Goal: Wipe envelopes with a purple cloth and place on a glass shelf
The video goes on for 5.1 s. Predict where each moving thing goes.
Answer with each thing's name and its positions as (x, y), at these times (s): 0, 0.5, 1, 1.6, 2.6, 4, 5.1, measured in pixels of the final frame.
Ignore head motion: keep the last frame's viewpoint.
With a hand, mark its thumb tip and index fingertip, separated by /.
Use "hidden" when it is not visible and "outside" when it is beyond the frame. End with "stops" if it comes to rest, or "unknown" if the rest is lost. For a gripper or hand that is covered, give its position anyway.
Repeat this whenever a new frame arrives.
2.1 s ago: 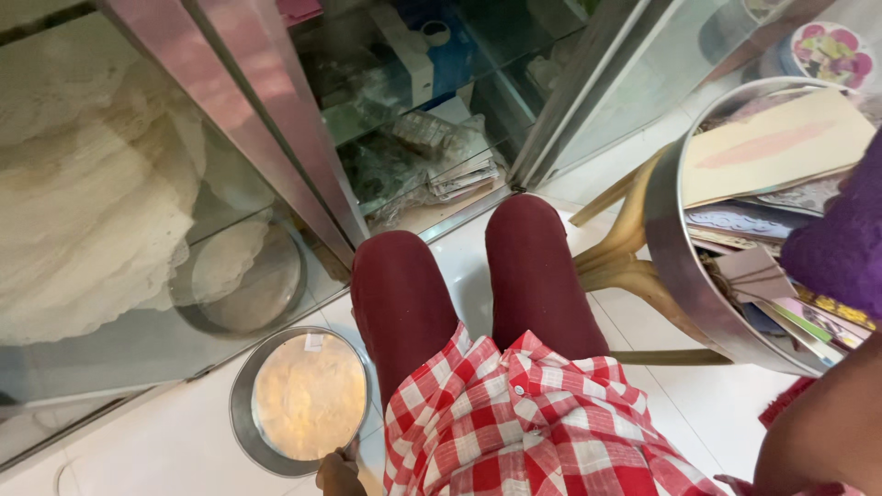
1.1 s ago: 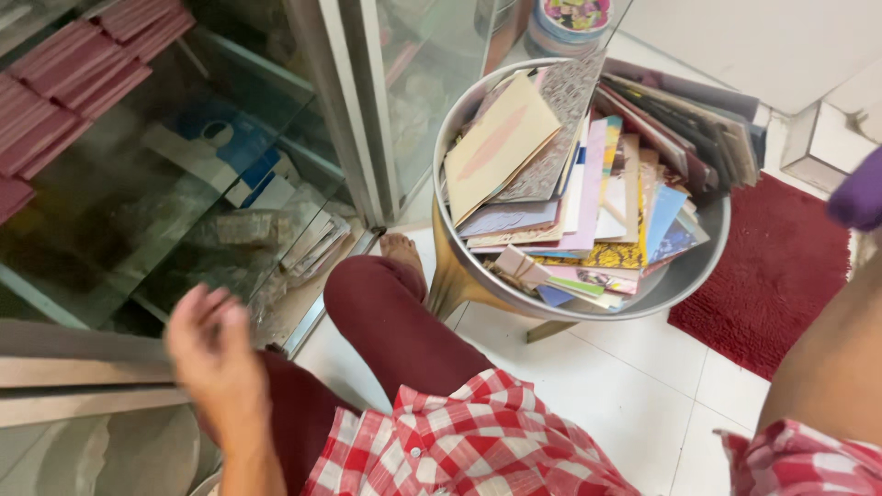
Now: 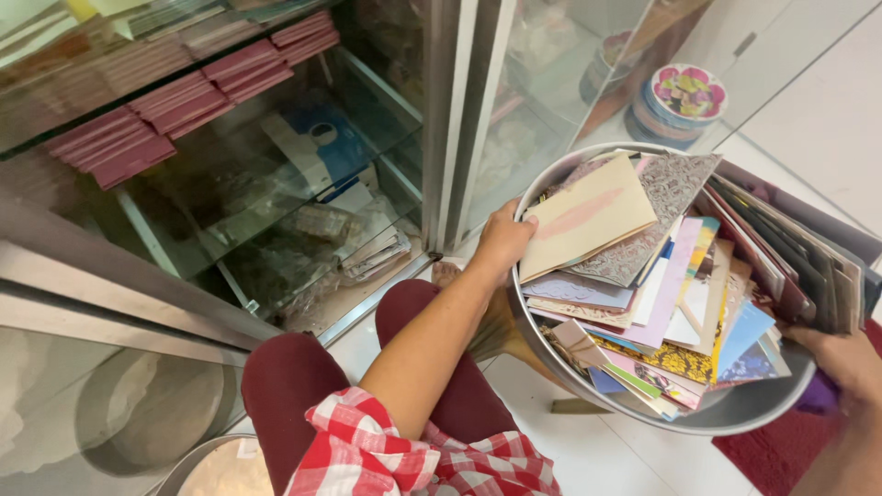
large metal pan full of envelopes: (673, 287) (642, 301) (483, 333) (337, 372) (291, 430) stops
rolled purple cloth: (819, 394) (787, 401) (662, 367) (516, 345) (582, 300) (386, 388) (248, 290)
cream LOVE envelope with pink stripe: (584, 216) (584, 216) (584, 216) (584, 216) (232, 387) (176, 412) (290, 242)
left hand: (532, 222)/(529, 202) (477, 264)/(488, 214) (315, 358)/(291, 306) (195, 445)/(162, 410) outside/(152, 458) outside/(126, 494) (232, 378)/(213, 336)
right hand: (780, 333)/(795, 316) (753, 337)/(766, 328) (624, 311)/(630, 300) (484, 306)/(475, 285) (578, 304)/(602, 219) (385, 393)/(367, 321) (266, 314)/(220, 255)

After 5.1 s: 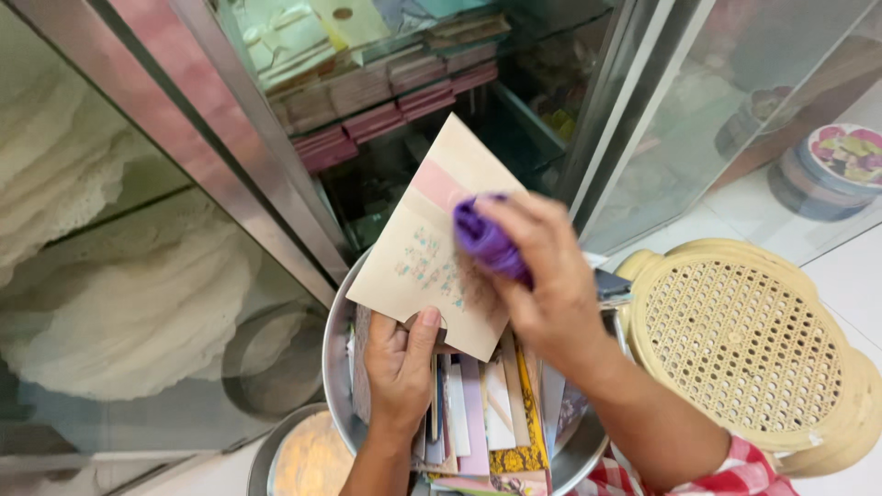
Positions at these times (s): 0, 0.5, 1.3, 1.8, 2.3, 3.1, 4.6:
rolled purple cloth: (489, 240) (482, 211) (444, 203) (424, 209) (416, 279) (428, 243) (604, 222)
cream LOVE envelope with pink stripe: (441, 237) (452, 252) (460, 269) (458, 269) (451, 242) (480, 273) (476, 226)
left hand: (428, 318)/(414, 285) (439, 317)/(423, 285) (436, 307)/(417, 280) (429, 317)/(405, 282) (414, 304)/(385, 265) (439, 322)/(420, 284) (420, 236)/(390, 200)
right hand: (488, 264)/(486, 208) (492, 234)/(471, 192) (427, 240)/(405, 205) (424, 250)/(380, 214) (436, 301)/(378, 296) (435, 275)/(389, 254) (530, 173)/(530, 192)

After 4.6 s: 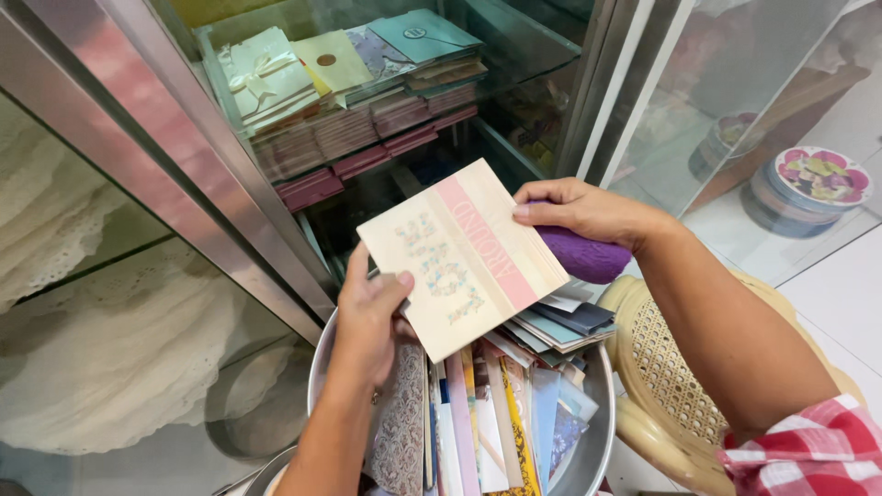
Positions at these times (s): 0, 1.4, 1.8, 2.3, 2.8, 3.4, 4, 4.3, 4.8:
rolled purple cloth: (584, 254) (526, 234) (529, 239) (507, 232) (497, 229) (506, 237) (509, 294) (502, 297) (495, 297)
cream LOVE envelope with pink stripe: (462, 259) (477, 186) (470, 185) (460, 187) (441, 189) stops
grey envelope with patterned front: (400, 420) (400, 420) (400, 420) (400, 420) (400, 420) (394, 392) (317, 394) (317, 401) (324, 384)
left hand: (407, 272)/(376, 236) (380, 301)/(360, 262) (362, 329)/(339, 290) (351, 357)/(327, 319) (364, 388)/(331, 342) (418, 437)/(354, 373) (290, 477)/(268, 443) outside/(241, 480) (321, 459)/(303, 435)
right hand: (511, 208)/(512, 226) (501, 194)/(502, 221) (495, 218)/(484, 195) (481, 229)/(470, 210) (468, 226)/(460, 187) (500, 220)/(491, 175) (508, 289)/(494, 210) (498, 290)/(492, 212) (495, 295)/(496, 237)

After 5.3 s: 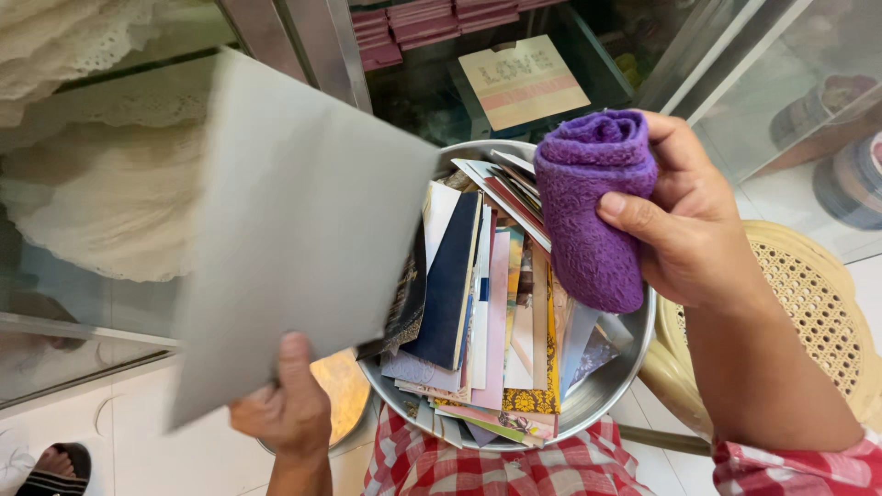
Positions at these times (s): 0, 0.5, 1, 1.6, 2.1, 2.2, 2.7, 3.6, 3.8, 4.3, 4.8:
rolled purple cloth: (595, 209) (474, 191) (480, 205) (508, 185) (453, 347) (468, 313) (472, 312) (457, 249) (523, 142) (466, 281) (469, 301)
grey envelope with patterned front: (296, 234) (464, 229) (462, 234) (493, 251) (439, 215) (436, 214) (435, 218) (487, 240) (487, 263) (480, 240) (426, 214)
left hand: (290, 336)/(298, 376) (408, 259)/(401, 231) (407, 281)/(396, 241) (435, 305)/(426, 260) (391, 281)/(379, 246) (387, 282)/(367, 244) (387, 281)/(370, 243) (432, 290)/(411, 239) (437, 297)/(430, 261) (419, 289)/(405, 247) (381, 274)/(362, 237)
right hand: (606, 204)/(618, 131) (483, 225)/(472, 167) (511, 226)/(464, 187) (540, 219)/(498, 164) (480, 344)/(423, 334) (507, 320)/(444, 302) (498, 326)/(446, 302) (484, 261)/(436, 229) (547, 181)/(514, 117) (491, 307)/(445, 263) (492, 308)/(440, 284)

